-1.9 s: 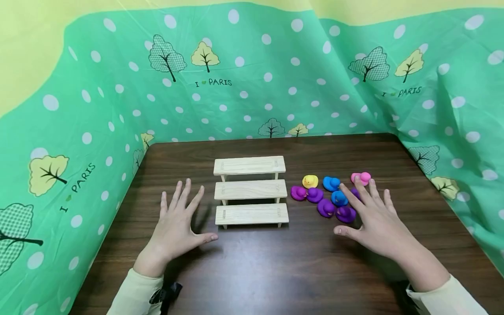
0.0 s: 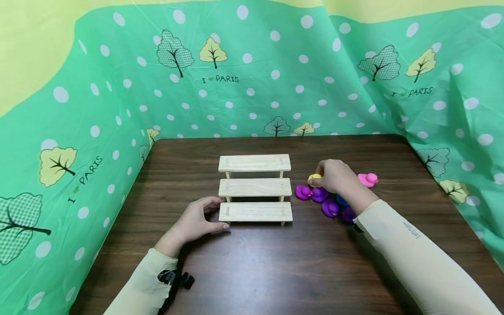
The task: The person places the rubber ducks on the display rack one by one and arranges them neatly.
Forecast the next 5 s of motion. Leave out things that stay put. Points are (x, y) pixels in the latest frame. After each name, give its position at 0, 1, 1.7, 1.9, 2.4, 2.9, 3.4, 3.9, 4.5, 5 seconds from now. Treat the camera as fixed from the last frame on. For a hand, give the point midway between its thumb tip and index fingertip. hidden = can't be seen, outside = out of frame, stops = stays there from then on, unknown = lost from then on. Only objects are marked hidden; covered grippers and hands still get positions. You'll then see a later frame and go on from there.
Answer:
yellow rubber duck: (314, 180) (282, 150) (247, 155) (243, 156) (232, 160) stops
right hand: (323, 180) (289, 149) (252, 153) (246, 153) (236, 157) (236, 158) (258, 155) (297, 154) (352, 157) (377, 170)

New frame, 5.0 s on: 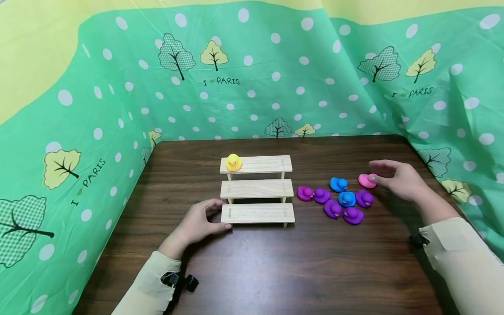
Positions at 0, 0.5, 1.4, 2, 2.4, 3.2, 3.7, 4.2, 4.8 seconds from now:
pink rubber duck: (367, 180) (368, 180) (369, 181) (369, 178) (363, 173) (330, 161) (306, 155) (287, 154) (271, 157)
right hand: (378, 170) (379, 177) (381, 178) (380, 176) (374, 172) (339, 158) (314, 151) (295, 151) (277, 153)

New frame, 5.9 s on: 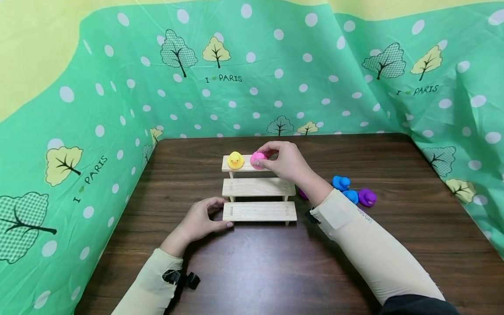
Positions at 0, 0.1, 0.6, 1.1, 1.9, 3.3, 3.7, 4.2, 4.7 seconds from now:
right hand: (263, 159) (264, 159) (265, 159) (276, 155) (300, 156) (356, 175) (355, 182) stops

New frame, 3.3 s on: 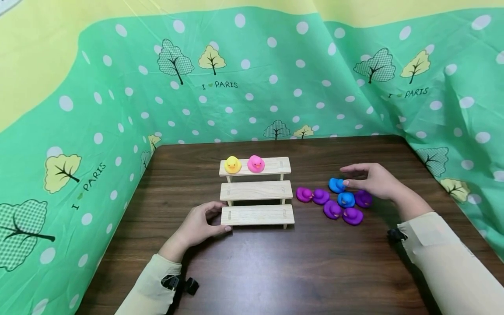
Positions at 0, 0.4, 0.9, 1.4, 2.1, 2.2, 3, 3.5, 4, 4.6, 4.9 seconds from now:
blue rubber duck: (337, 185) (337, 185) (337, 185) (338, 185) (331, 176) (330, 174) (312, 165) (299, 160) (284, 161) (277, 163) (278, 163)
right hand: (351, 177) (350, 183) (347, 185) (348, 185) (340, 174) (338, 173) (321, 163) (307, 158) (291, 158) (284, 161) (284, 161)

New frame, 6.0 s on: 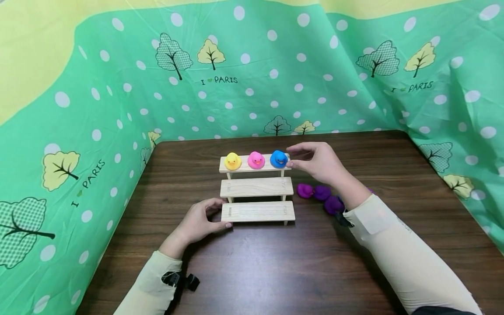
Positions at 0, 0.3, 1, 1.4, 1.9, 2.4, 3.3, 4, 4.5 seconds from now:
purple rubber duck: (365, 194) (365, 194) (365, 194) (365, 194) (364, 195) (365, 195) (365, 194) (363, 184) (351, 180)
right hand: (295, 158) (308, 158) (348, 169) (366, 180) (370, 192) (371, 195) (372, 194) (371, 182) (360, 179)

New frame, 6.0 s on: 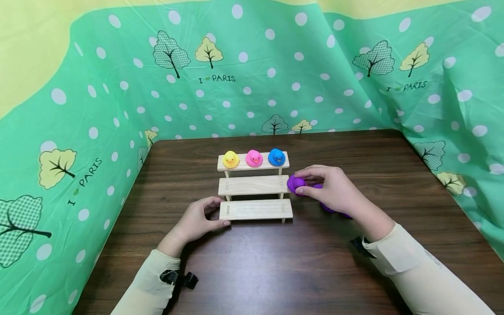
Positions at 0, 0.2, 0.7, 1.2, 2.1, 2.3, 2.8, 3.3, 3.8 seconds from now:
purple rubber duck: (295, 184) (286, 185) (266, 190) (253, 188) (233, 186) stops
right hand: (304, 184) (294, 185) (274, 190) (258, 189) (237, 186) (236, 185) (236, 186) (245, 185) (263, 186)

